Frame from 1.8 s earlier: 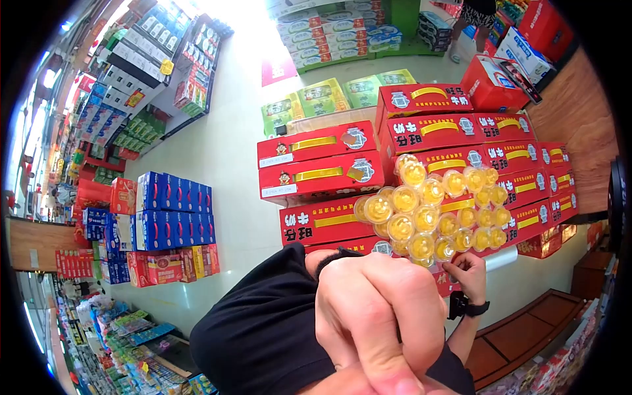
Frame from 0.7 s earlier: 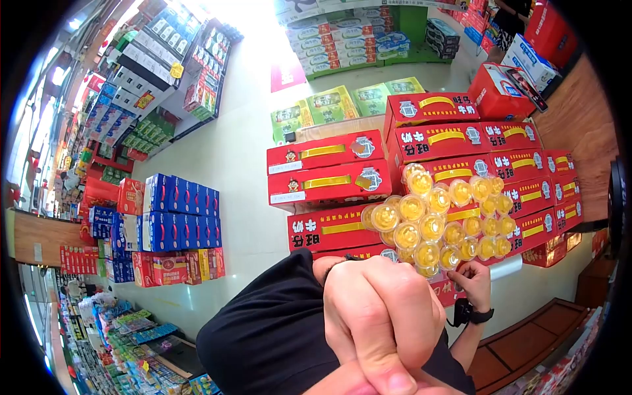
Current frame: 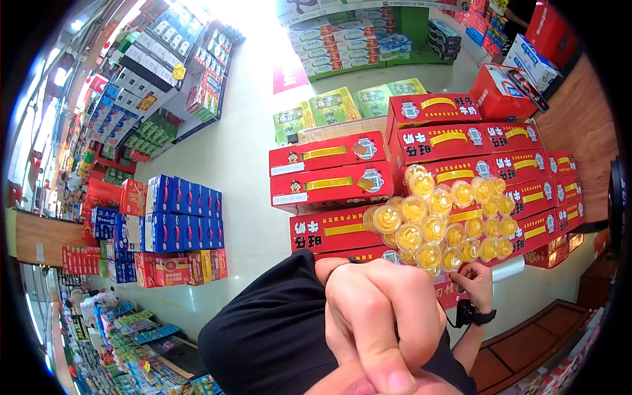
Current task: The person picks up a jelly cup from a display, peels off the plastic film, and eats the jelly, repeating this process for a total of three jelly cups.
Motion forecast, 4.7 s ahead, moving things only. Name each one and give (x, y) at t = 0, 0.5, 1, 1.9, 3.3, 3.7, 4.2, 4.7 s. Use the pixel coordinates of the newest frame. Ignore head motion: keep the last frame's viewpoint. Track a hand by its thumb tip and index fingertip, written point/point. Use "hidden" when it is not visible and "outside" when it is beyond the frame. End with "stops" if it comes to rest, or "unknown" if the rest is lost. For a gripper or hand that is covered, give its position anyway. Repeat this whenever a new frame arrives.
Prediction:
left hand: (354, 392)/outside outside/(383, 391) (361, 394)/(373, 385) (343, 391)/outside outside unknown
right hand: (453, 273)/(460, 276) (452, 273)/(460, 276) (453, 273)/(460, 275) (452, 275)/(459, 276) (383, 386)/(403, 382) outside outside outside

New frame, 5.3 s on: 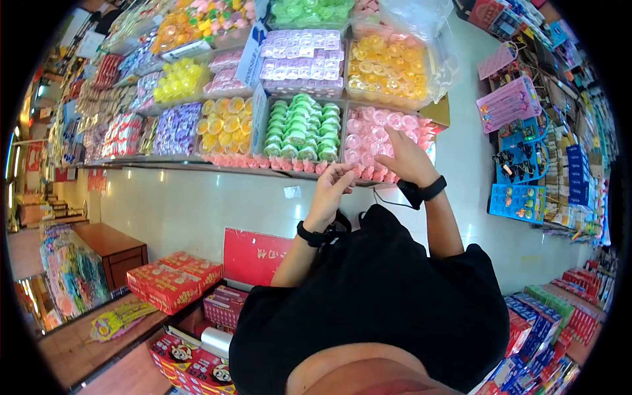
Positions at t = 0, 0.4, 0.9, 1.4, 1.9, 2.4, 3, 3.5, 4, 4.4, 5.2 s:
orange jelly cup: hidden hidden hidden hidden (397, 65) (322, 179) (231, 375) outside outside outside outside
left hand: (351, 170)/(351, 165) (392, 128)/(391, 123) (415, 66)/(417, 68) (415, 67)/(412, 64) (394, 74)/(388, 69) (334, 167)/(316, 170) (230, 351)/(230, 355) (232, 394)/outside outside outside outside
right hand: (379, 155)/(388, 125) (399, 112)/(412, 98) (413, 62)/(423, 68) (412, 61)/(420, 63) (388, 64)/(392, 61) (312, 171)/(315, 148) (228, 356)/(216, 347) outside outside outside outside

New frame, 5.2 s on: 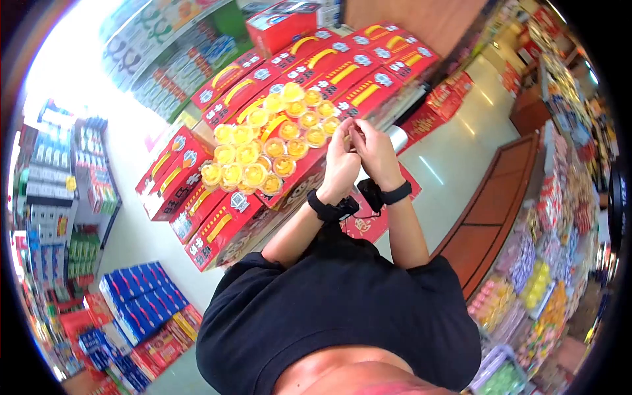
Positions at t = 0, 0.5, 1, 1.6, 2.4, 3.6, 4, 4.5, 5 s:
orange jelly cup: hidden hidden hidden hidden hidden outside outside (483, 363) (436, 226)
left hand: (359, 155)/(352, 115) (411, 269)/(425, 250) (423, 357)/(443, 348) outside outside outside outside (477, 356)/(492, 351) (435, 214)/(433, 200)
right hand: (353, 127)/(354, 125) (425, 265)/(426, 260) (438, 356)/(438, 353) outside outside outside outside (478, 355)/(494, 352) (434, 215)/(446, 195)

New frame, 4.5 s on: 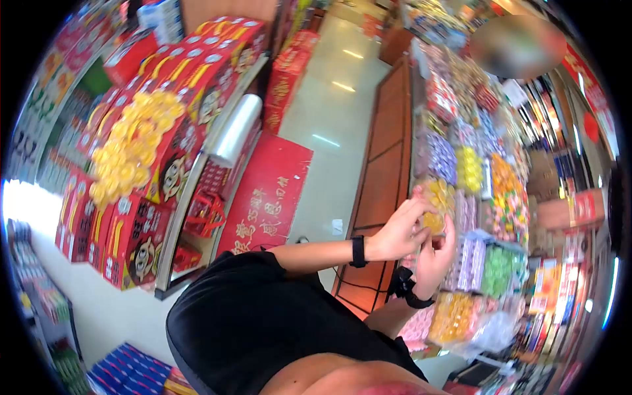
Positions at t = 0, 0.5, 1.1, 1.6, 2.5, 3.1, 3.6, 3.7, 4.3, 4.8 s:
orange jelly cup: (433, 222) (239, 98) (160, 77) (149, 80) (150, 85) hidden hidden hidden hidden hidden
left hand: (424, 227)/(435, 208) (259, 108)/(246, 95) (168, 95)/(157, 91) (169, 92)/(155, 95) (246, 109)/(237, 97) (340, 220)/(348, 205) (424, 291)/(429, 279) (436, 299)/(439, 289) (461, 318)/(460, 309) (470, 312)/(466, 299)
right hand: (428, 229)/(445, 214) (260, 110)/(259, 88) (166, 91)/(166, 78) (157, 92)/(159, 83) (237, 102)/(242, 85) (330, 211)/(338, 206) (418, 281)/(422, 277) (432, 289)/(436, 286) (461, 311)/(465, 312) (464, 303)/(467, 306)

